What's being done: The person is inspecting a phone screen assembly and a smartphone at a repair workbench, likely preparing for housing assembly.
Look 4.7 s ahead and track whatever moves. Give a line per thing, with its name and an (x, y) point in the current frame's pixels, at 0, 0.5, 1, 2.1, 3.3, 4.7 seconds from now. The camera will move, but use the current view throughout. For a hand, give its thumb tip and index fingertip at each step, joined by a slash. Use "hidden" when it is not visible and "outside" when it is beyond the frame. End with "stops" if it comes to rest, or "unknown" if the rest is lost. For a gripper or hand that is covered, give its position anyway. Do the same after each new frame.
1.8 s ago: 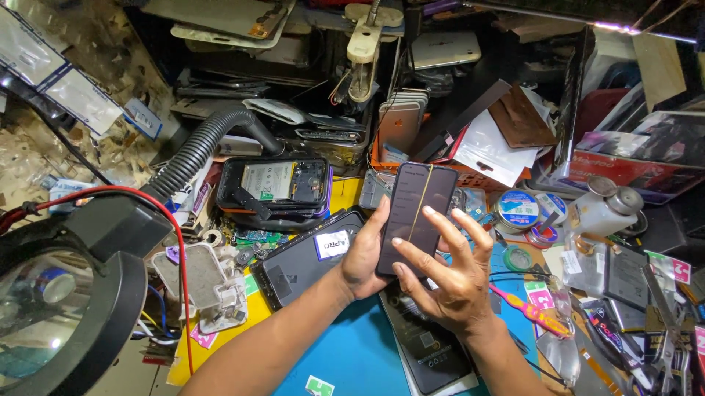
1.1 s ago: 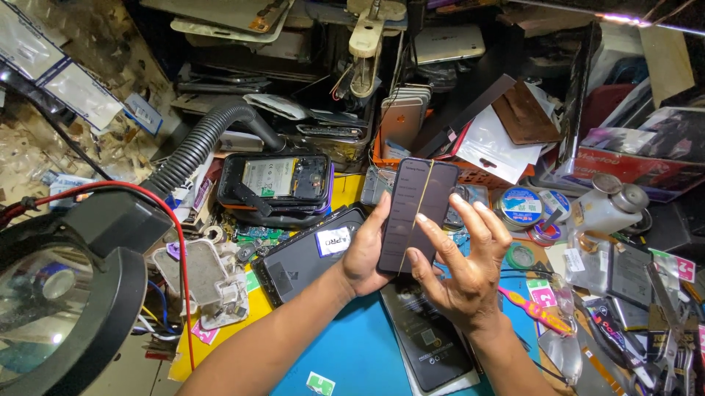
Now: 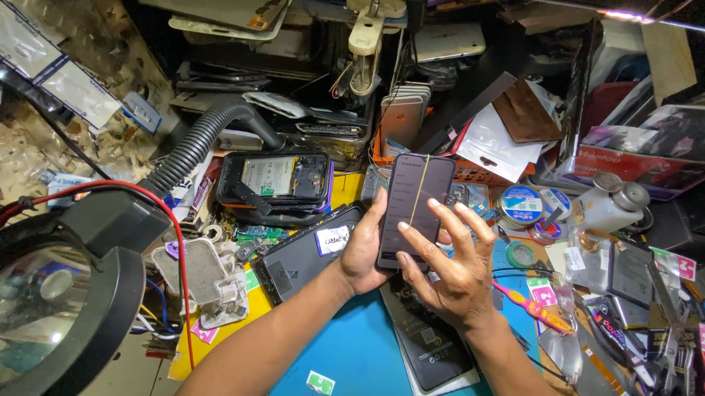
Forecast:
black smartphone with rubber band: (416, 212) (414, 212) (415, 211) (399, 200) (401, 201) (434, 231)
left hand: (380, 189)/(433, 195) (383, 183)/(434, 193) (383, 184)/(432, 191) (367, 179)/(428, 200) (368, 178)/(429, 199) (406, 206)/(449, 216)
right hand: (403, 253)/(404, 230) (426, 249)/(403, 229) (426, 250)/(401, 229) (401, 261)/(430, 194) (403, 259)/(432, 195) (429, 231)/(452, 193)

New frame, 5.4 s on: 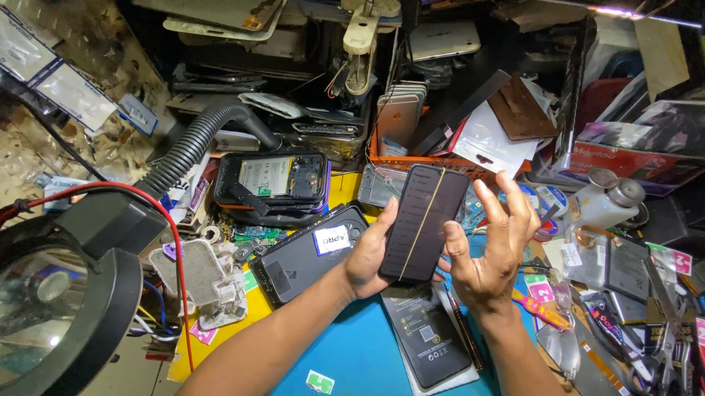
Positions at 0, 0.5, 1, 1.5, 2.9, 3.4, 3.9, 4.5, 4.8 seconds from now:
black smartphone with rubber band: (424, 223) (412, 211) (414, 214) (410, 210) (408, 209) (418, 218) (429, 232) (415, 216) (408, 209)
left hand: (398, 201)/(446, 218) (377, 187)/(438, 208) (386, 192)/(433, 195) (376, 186)/(435, 201) (375, 183)/(436, 211) (391, 195)/(440, 209) (407, 206)/(448, 219) (389, 191)/(436, 198) (376, 186)/(420, 187)
right hand: (449, 224)/(478, 184) (416, 244)/(456, 178) (426, 233)/(457, 183) (418, 243)/(451, 181) (407, 259)/(451, 175) (427, 233)/(459, 188) (417, 227)/(431, 189) (438, 230)/(445, 200) (425, 238)/(424, 213)

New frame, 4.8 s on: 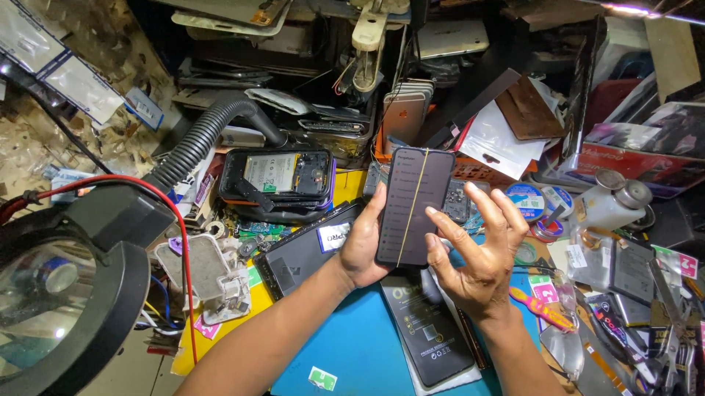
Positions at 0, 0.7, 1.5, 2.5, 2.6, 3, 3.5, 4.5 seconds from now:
left hand: (382, 183)/(427, 185) (391, 189)/(438, 194) (392, 189)/(436, 195) (384, 186)/(441, 205) (387, 188)/(441, 198) (382, 184)/(443, 204) (385, 186)/(442, 201) (380, 180)/(427, 187)
right hand: (431, 236)/(431, 211) (430, 233)/(442, 202) (437, 230)/(456, 196) (427, 236)/(460, 182) (430, 236)/(461, 182) (420, 243)/(460, 182) (423, 242)/(461, 182) (439, 232)/(440, 210)

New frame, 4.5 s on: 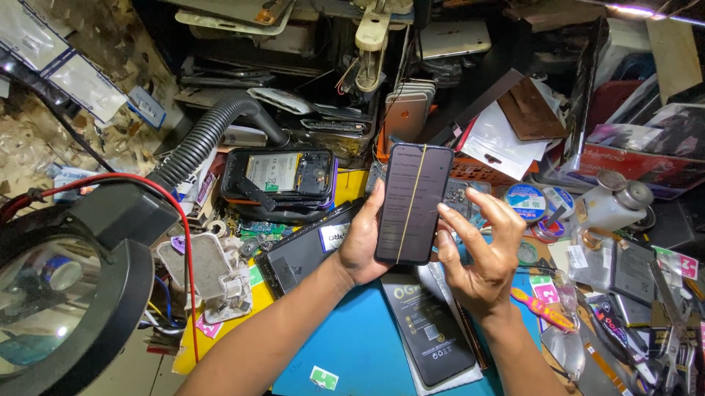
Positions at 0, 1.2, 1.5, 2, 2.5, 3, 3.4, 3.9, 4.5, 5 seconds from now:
black smartphone with rubber band: (413, 204) (411, 201) (411, 201) (410, 201) (422, 213) (417, 208) (412, 203) (418, 209) (440, 232) (431, 222)
left hand: (382, 180)/(429, 187) (382, 176)/(428, 185) (378, 178)/(422, 183) (381, 177)/(429, 192) (391, 186)/(446, 205) (387, 183)/(435, 190) (380, 181)/(435, 201) (387, 184)/(443, 205) (414, 206)/(459, 214) (398, 196)/(462, 218)
right hand: (441, 232)/(442, 210) (446, 231)/(446, 211) (433, 238)/(426, 226) (447, 230)/(445, 212) (433, 233)/(458, 198) (441, 227)/(434, 210) (415, 262)/(427, 203) (423, 241)/(452, 190) (414, 235)/(437, 189) (473, 226)/(503, 189)

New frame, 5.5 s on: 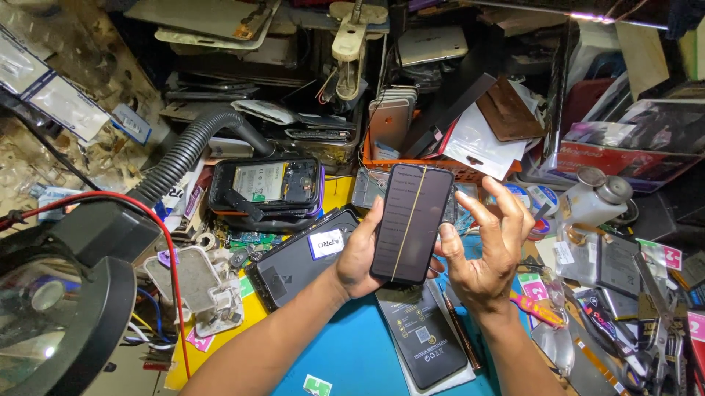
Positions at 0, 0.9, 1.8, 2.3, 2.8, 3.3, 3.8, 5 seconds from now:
black smartphone with rubber band: (412, 224) (412, 225) (402, 215) (402, 215) (385, 201) (390, 205) (397, 208) (403, 215)
left hand: (381, 196)/(441, 224) (382, 197)/(437, 213) (373, 189)/(417, 191) (373, 190)/(417, 193) (350, 179)/(410, 188) (357, 183)/(409, 192) (365, 186)/(408, 188) (374, 190)/(415, 196)
right hand: (445, 225)/(459, 195) (440, 228)/(452, 199) (425, 237)/(422, 219) (421, 238)/(422, 212) (399, 268)/(388, 256) (409, 256)/(402, 240) (411, 250)/(408, 229) (426, 234)/(434, 206)

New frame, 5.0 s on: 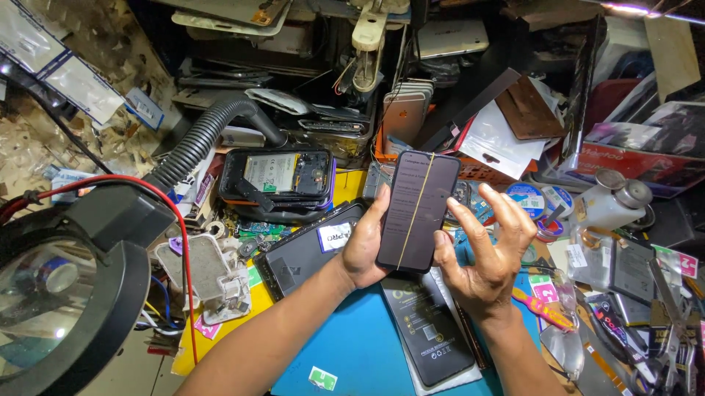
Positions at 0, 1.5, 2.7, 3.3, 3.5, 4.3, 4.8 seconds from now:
right hand: (440, 231)/(450, 203) (432, 239)/(429, 220) (427, 241)/(428, 221) (427, 237)/(436, 210) (426, 237)/(437, 208) (427, 235)/(443, 203) (427, 235)/(442, 204)

